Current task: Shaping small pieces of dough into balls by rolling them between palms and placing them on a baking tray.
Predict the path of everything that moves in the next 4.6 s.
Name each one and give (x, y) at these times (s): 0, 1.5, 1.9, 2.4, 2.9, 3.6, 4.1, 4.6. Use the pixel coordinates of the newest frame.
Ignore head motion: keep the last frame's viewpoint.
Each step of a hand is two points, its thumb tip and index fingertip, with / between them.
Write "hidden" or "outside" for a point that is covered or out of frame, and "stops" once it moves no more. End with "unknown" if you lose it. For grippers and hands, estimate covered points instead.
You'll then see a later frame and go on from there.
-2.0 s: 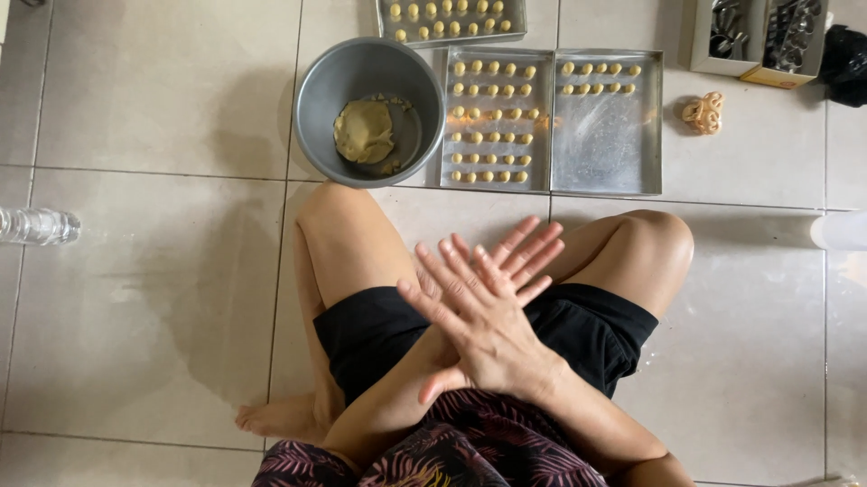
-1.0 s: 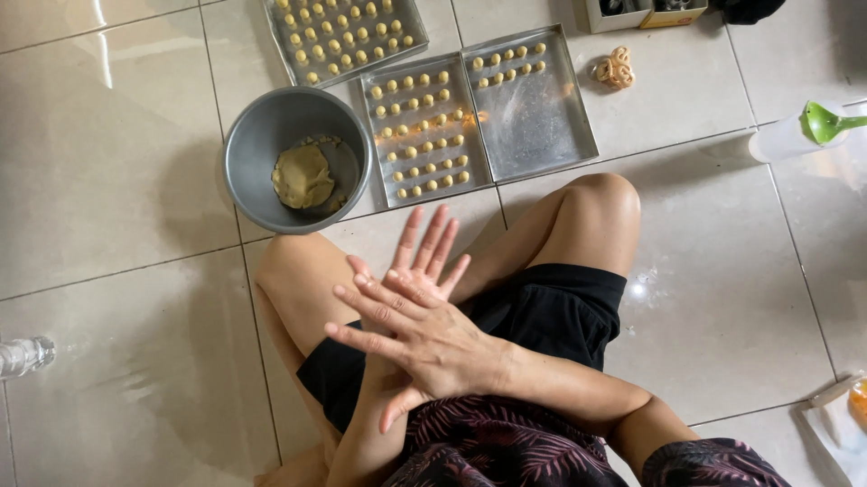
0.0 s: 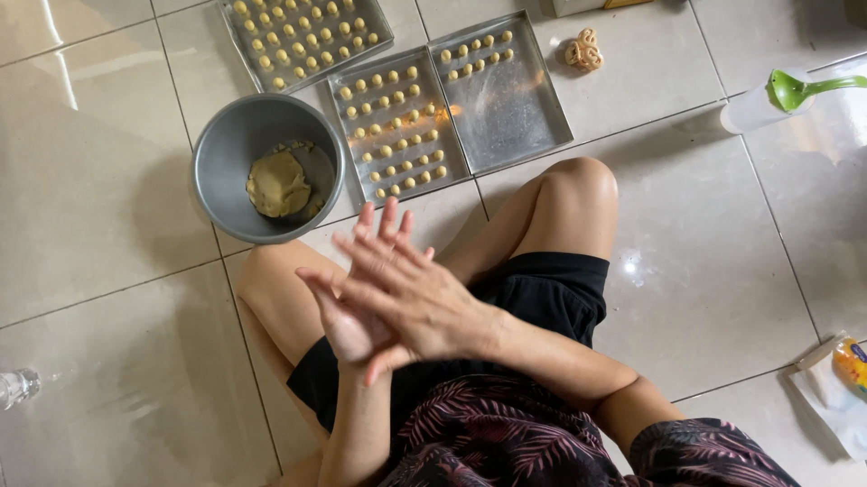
small dough ball: hidden hidden hidden (375, 253) (559, 45) (523, 50) (499, 54) (499, 54)
large lump of yellow dough: (278, 184) (278, 184) (278, 184) (278, 184) (278, 184) (278, 184) (278, 184) (312, 184)
left hand: (299, 277)/(366, 209) (318, 267)/(394, 201) (361, 250)/(423, 195) (335, 182)/(418, 117) (266, 232)/(312, 179) (253, 228)/(289, 185) (260, 201)/(257, 185) (313, 215)/(311, 174)
right hand: (373, 386)/(326, 274) (386, 397)/(335, 289) (377, 365)/(346, 235) (418, 268)/(418, 219) (566, 58)/(569, 47) (527, 72)/(520, 61) (480, 92)/(474, 62) (336, 219)/(334, 199)

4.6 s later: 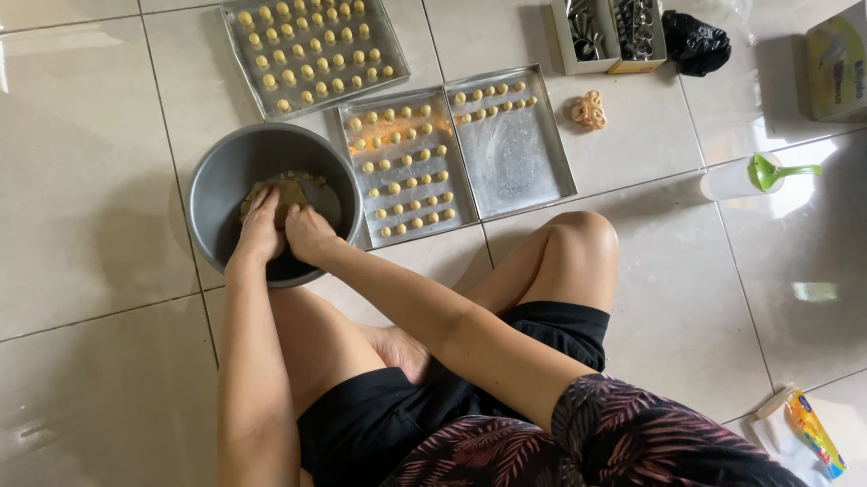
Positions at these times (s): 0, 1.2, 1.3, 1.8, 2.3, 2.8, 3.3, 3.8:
small dough ball: hidden (305, 270) (374, 288) (508, 304) (498, 321) (490, 313) (500, 307) (508, 309)
large lump of yellow dough: (280, 200) (278, 208) (272, 220) (257, 208) stops
left hand: (277, 234)/(276, 188) (286, 223)/(289, 206) (286, 236)/(288, 213) (525, 317)/(510, 291) (500, 325)/(487, 303) (491, 321)/(487, 303) (500, 315)/(496, 302) (512, 322)/(506, 312)
right hand: (302, 238)/(300, 216) (305, 282)/(311, 272) (381, 281)/(380, 285) (501, 302)/(524, 299) (502, 329)/(504, 303) (484, 316)/(494, 313) (491, 318)/(499, 299) (514, 326)/(509, 300)

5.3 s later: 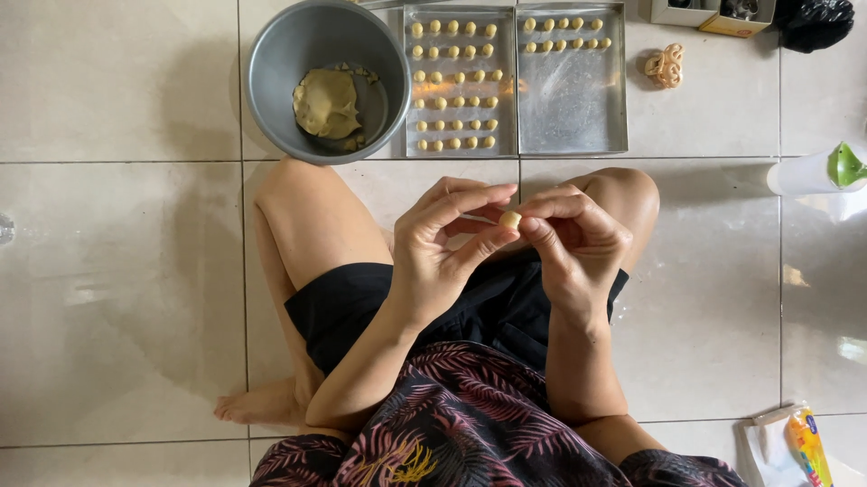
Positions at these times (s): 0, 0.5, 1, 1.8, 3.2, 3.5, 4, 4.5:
small dough ball: (509, 221) (497, 204) (477, 199) hidden hidden hidden (481, 197) (517, 161)
left hand: (520, 226)/(513, 190) (512, 209)/(509, 188) (498, 209)/(493, 185) (392, 219)/(386, 214) (369, 147)/(459, 84) (386, 140)/(471, 89) (427, 106)/(526, 69) (457, 131)/(436, 84)
right hand: (520, 214)/(527, 212) (505, 201)/(512, 202) (482, 201)/(490, 201) (448, 87)/(445, 89) (415, 294)/(379, 170) (426, 277)/(399, 160) (498, 193)/(498, 169) (509, 170)/(531, 151)

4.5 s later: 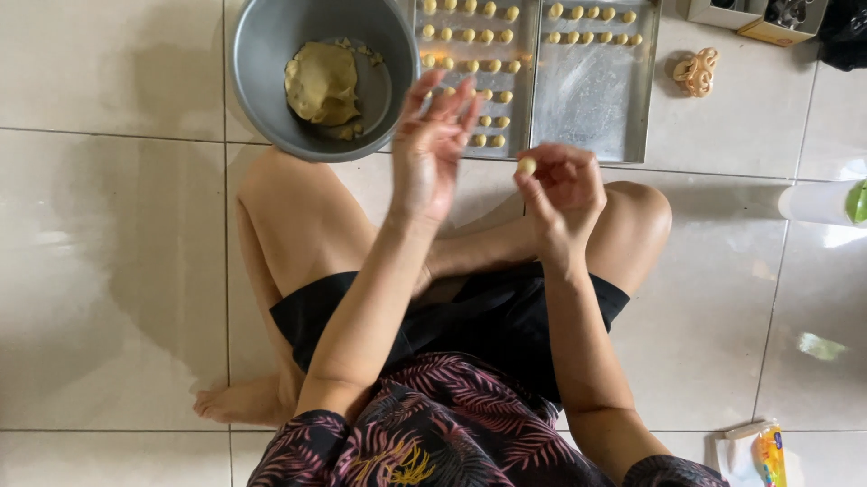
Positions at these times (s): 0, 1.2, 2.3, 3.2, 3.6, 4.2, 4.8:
small dough ball: (527, 166) (533, 63) stops
small dough ball: hidden hidden hidden hidden (412, 164) (495, 214) (505, 225)
large lump of yellow dough: (321, 82) (321, 82) (328, 65) (322, 81) (317, 85) (276, 148) (276, 148)
left hand: (462, 125)/(442, 70) (256, 80)/(244, 62) (337, 88)/(329, 63) (328, 110)/(330, 72) (322, 123)/(309, 76) (492, 228)/(488, 222) (506, 236)/(500, 215)
right hand: (516, 175)/(543, 156) (404, 22)/(417, 32) (346, 99)/(344, 83) (346, 133)/(345, 135) (424, 163)/(420, 154) (498, 214)/(514, 206) (517, 213)/(526, 204)

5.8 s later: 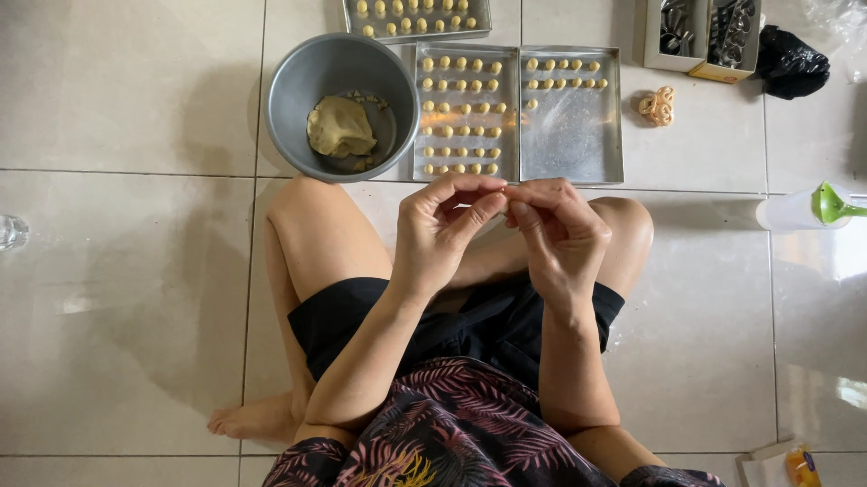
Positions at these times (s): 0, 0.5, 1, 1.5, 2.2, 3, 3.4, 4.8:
small dough ball: (503, 193) (503, 194) (503, 194) (504, 194) (485, 196) (464, 194) (456, 193) hidden
left hand: (503, 201)/(502, 185) (504, 201)/(502, 186) (500, 196)/(498, 177) (502, 195)/(498, 183) (500, 207)/(494, 189) (486, 205)/(480, 192) (471, 204)/(465, 184) (387, 133)/(471, 97)
right hand: (508, 198)/(508, 191) (504, 200)/(508, 194) (503, 198)/(502, 186) (498, 199)/(507, 178) (495, 203)/(505, 200) (488, 201)/(494, 204) (465, 204)/(467, 184) (414, 219)/(418, 205)

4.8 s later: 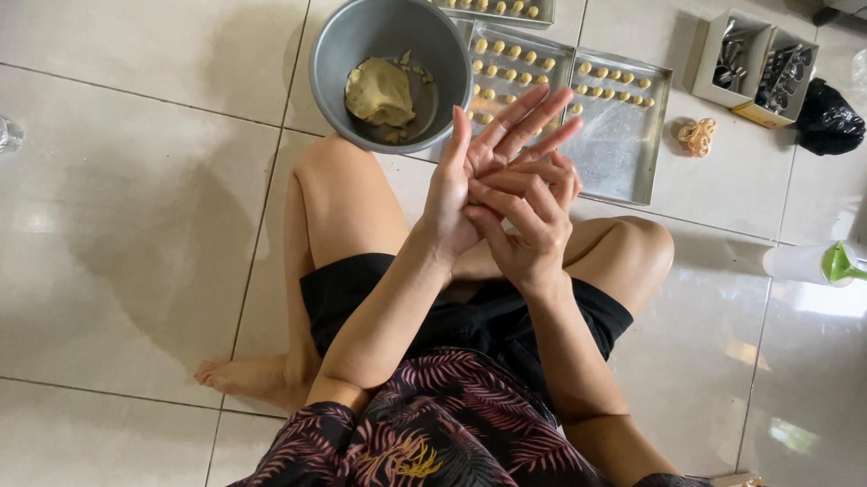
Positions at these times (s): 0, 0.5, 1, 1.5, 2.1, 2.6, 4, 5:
small dough ball: hidden hidden hidden (543, 206) (620, 166) (584, 139) (579, 103) (579, 103)
left hand: (452, 111)/(543, 88) (474, 130)/(559, 104) (463, 272)/(456, 131) (515, 119)/(616, 107) (389, 109)/(463, 89) (333, 133)/(380, 108) (369, 121)/(380, 102) (381, 119)/(392, 94)
right hand: (462, 204)/(470, 191) (476, 251)/(479, 98) (508, 242)/(498, 103) (545, 222)/(552, 200) (632, 167)/(628, 157) (580, 136)/(581, 126) (392, 123)/(394, 126) (499, 97)/(487, 105)

